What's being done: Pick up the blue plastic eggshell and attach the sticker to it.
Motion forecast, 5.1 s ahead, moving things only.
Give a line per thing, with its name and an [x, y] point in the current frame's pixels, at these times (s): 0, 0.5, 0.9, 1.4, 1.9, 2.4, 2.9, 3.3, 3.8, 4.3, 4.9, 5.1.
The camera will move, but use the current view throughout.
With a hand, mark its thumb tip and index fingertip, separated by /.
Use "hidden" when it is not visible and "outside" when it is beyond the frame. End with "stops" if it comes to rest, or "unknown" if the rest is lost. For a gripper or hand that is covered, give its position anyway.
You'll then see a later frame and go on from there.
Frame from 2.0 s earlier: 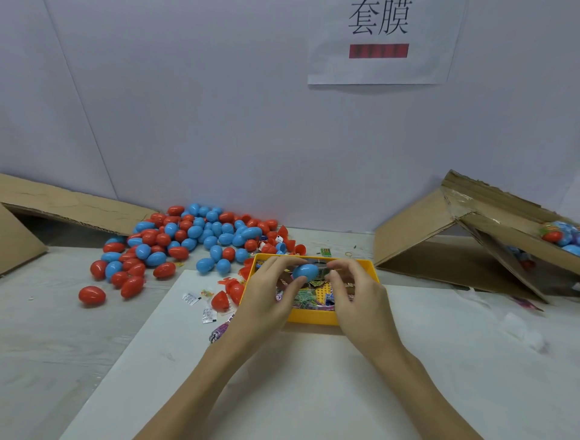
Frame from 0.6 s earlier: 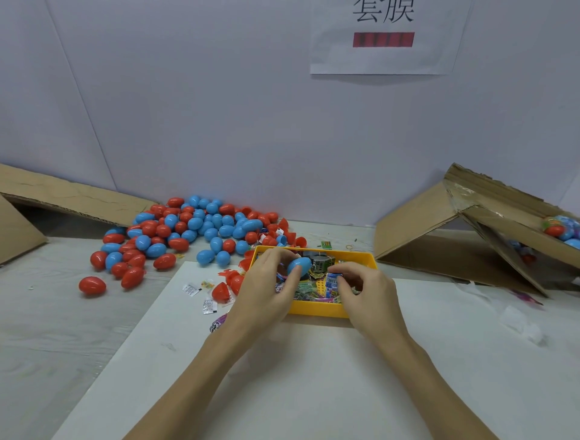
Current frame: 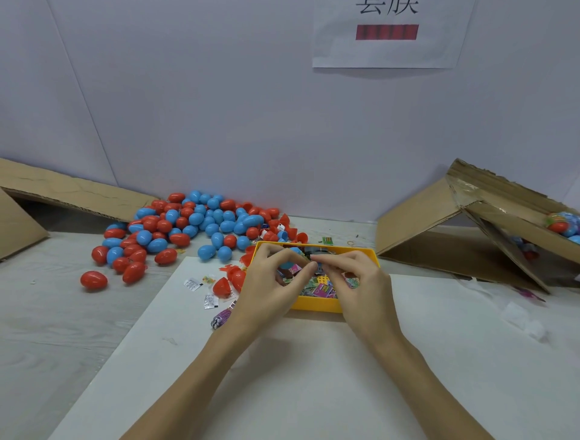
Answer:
blue plastic egg: [290, 258] [290, 257] [290, 258] [293, 262] [295, 263] [312, 264] [314, 264] [311, 263] [311, 260] [314, 260] stops
blue printed sleeve sticker: [314, 259] [312, 263] [310, 262] [313, 275] [310, 288] [337, 265] [326, 264] [320, 255] [317, 258] [324, 258] [324, 267] [325, 268]
left hand: [315, 264]/[312, 264] [311, 267]/[308, 263] [310, 268]/[307, 264] [312, 279]/[311, 275] [308, 285]/[306, 281] [313, 273]/[309, 245] [314, 272]/[314, 248] [311, 264]/[314, 247] [311, 263]/[310, 245] [321, 277]/[315, 235] [313, 266]/[314, 231] [317, 268]/[316, 235]
right hand: [325, 265]/[317, 251] [334, 254]/[331, 239] [340, 249]/[320, 259] [318, 269]/[316, 258] [311, 283]/[307, 277] [344, 253]/[342, 258] [332, 255]/[328, 262] [325, 265]/[326, 250] [323, 267]/[323, 252] [323, 263]/[325, 256] [326, 257]/[316, 256] [322, 258]/[314, 258]

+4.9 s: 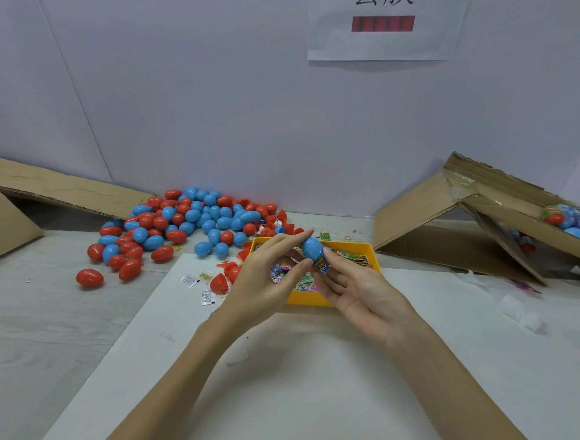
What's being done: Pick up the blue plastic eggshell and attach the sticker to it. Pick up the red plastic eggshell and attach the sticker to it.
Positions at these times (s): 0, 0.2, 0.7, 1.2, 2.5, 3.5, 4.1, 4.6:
blue plastic egg: [314, 250] [313, 251] [313, 256] [312, 258] [313, 273] [315, 265] [564, 213] hidden
left hand: [309, 261]/[310, 226] [313, 262]/[312, 229] [305, 261]/[310, 233] [304, 253]/[312, 235] [317, 282]/[321, 259] [315, 282]/[317, 257] [276, 251]/[274, 246] [162, 259]/[148, 252]
right hand: [322, 252]/[313, 251] [319, 253]/[310, 253] [318, 255]/[305, 255] [314, 254]/[299, 255] [307, 266]/[312, 255] [302, 266]/[317, 256] [413, 198]/[398, 196] [346, 245]/[334, 240]

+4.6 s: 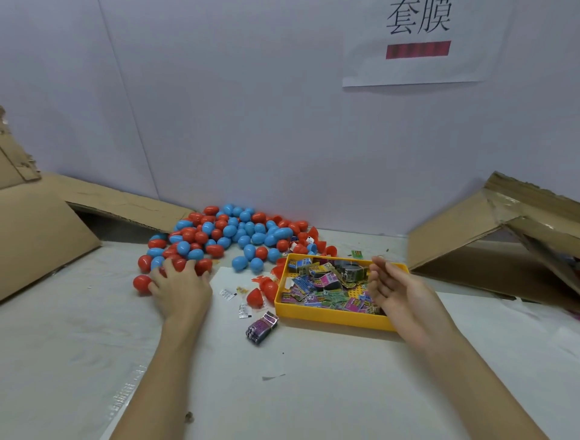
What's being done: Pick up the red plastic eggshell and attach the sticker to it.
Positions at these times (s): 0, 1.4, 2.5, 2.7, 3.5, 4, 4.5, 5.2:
red plastic egg: [143, 283] [345, 276] [320, 272] [318, 269] [318, 280] [328, 272] [337, 277] [342, 275]
green printed sleeve sticker: hidden hidden [344, 286] [343, 288] [343, 268] [359, 274] [351, 278] [353, 266]
left hand: [203, 271]/[190, 264] [340, 281]/[343, 263] [325, 270]/[321, 262] [324, 268]/[319, 258] [338, 272]/[339, 272] [336, 276]/[333, 257] [341, 278]/[342, 258] [342, 276]/[340, 263]
right hand: [382, 265]/[369, 259] [354, 273]/[348, 263] [347, 290]/[341, 297] [353, 283]/[351, 284] [345, 278]/[347, 268] [368, 269]/[366, 274] [357, 276]/[352, 281] [353, 275]/[356, 261]

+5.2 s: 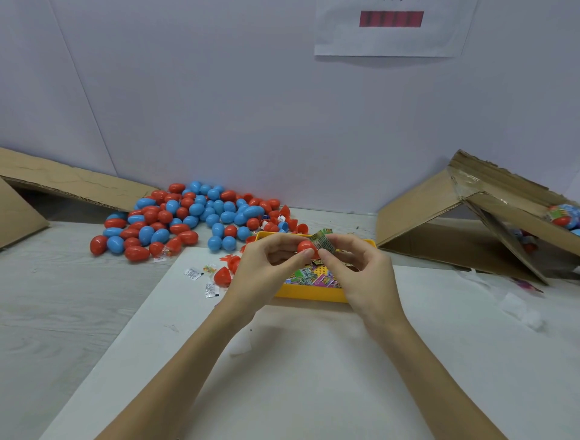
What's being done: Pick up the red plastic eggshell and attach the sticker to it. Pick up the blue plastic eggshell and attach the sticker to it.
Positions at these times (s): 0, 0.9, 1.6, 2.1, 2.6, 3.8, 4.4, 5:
red plastic egg: [308, 249] [313, 244] [316, 257] [315, 248] [314, 248] [319, 260] [334, 246] hidden
green printed sleeve sticker: [321, 241] [322, 253] [318, 256] [321, 249] [317, 247] [323, 259] [338, 248] hidden
left hand: [310, 251]/[309, 239] [317, 259]/[315, 220] [307, 250]/[320, 233] [307, 254]/[317, 235] [312, 255]/[310, 238] [314, 275]/[320, 248] [313, 271]/[309, 241] [244, 236]/[244, 232]
right hand: [321, 250]/[325, 236] [325, 244]/[311, 242] [319, 244]/[306, 246] [328, 248]/[320, 238] [321, 252]/[316, 246] [306, 259]/[311, 250] [342, 243]/[334, 243] [360, 236]/[346, 232]

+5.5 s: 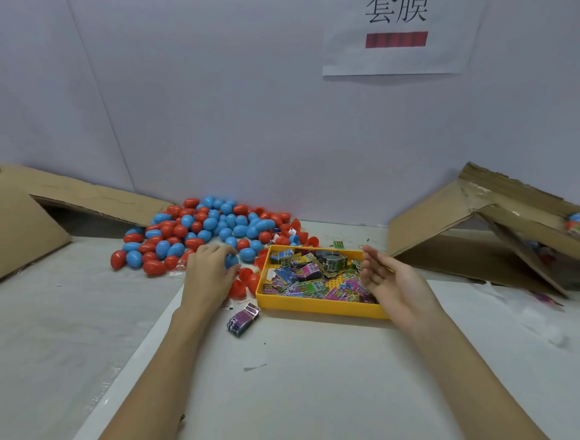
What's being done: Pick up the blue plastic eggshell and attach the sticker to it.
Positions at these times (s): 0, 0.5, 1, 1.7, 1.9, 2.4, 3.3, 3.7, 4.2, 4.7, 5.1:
blue plastic egg: [229, 261] [322, 266] [328, 266] [298, 253] [295, 254] [297, 260] [316, 270] [317, 266] [323, 264] [322, 257] [321, 258]
green printed sleeve sticker: hidden hidden hidden [316, 283] [324, 278] [318, 268] [344, 267] [337, 270] [333, 265] [333, 254] [332, 253]
left hand: [236, 264]/[232, 254] [311, 263]/[318, 253] [326, 272]/[326, 253] [298, 252]/[298, 243] [298, 256]/[307, 245] [313, 267]/[309, 264] [322, 273]/[322, 258] [323, 274]/[320, 251] [324, 268]/[319, 241] [323, 265]/[317, 239] [323, 263]/[315, 239]
right hand: [373, 254]/[360, 249] [331, 271]/[325, 250] [337, 260]/[335, 254] [320, 283]/[314, 288] [330, 277]/[324, 275] [335, 267]/[326, 265] [345, 259]/[347, 261] [345, 259]/[338, 266] [334, 266]/[332, 258] [332, 262]/[338, 246] [335, 260]/[338, 242]

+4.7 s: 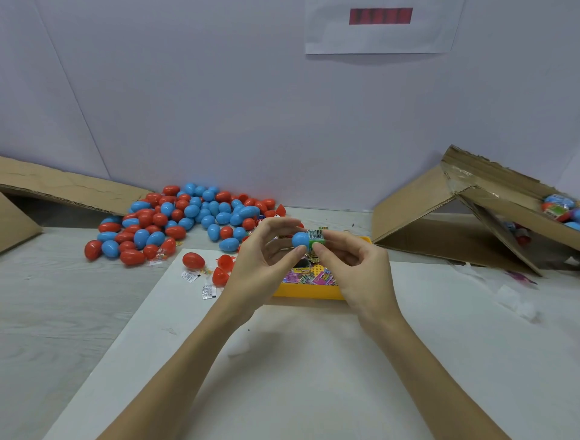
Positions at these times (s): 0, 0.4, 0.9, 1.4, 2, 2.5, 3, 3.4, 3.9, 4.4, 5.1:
blue plastic egg: [304, 240] [304, 241] [307, 239] [310, 242] [312, 252] [304, 247] [308, 257] [524, 157] hidden hidden hidden
green printed sleeve sticker: [316, 238] [315, 237] [320, 237] [318, 253] [314, 250] [302, 244] [308, 257] hidden hidden hidden hidden
blue plastic egg: [229, 244] [229, 244] [229, 244] [229, 244] [229, 244] [229, 244] [229, 244] [229, 244] [229, 244] [241, 230] [252, 233]
left hand: [307, 249]/[300, 224] [307, 247]/[299, 223] [311, 253]/[307, 219] [310, 253]/[311, 222] [307, 245]/[317, 230] [304, 245]/[305, 230] [302, 254]/[304, 239] [274, 236]/[282, 236] [238, 240]/[239, 235] [237, 236]/[240, 228] [260, 236]/[252, 222]
right hand: [316, 246]/[322, 230] [318, 244]/[321, 226] [316, 246]/[316, 233] [317, 240]/[305, 240] [315, 236]/[300, 242] [311, 254]/[311, 235] [314, 256]/[314, 253] [461, 155]/[436, 156] [353, 237]/[342, 229] stops

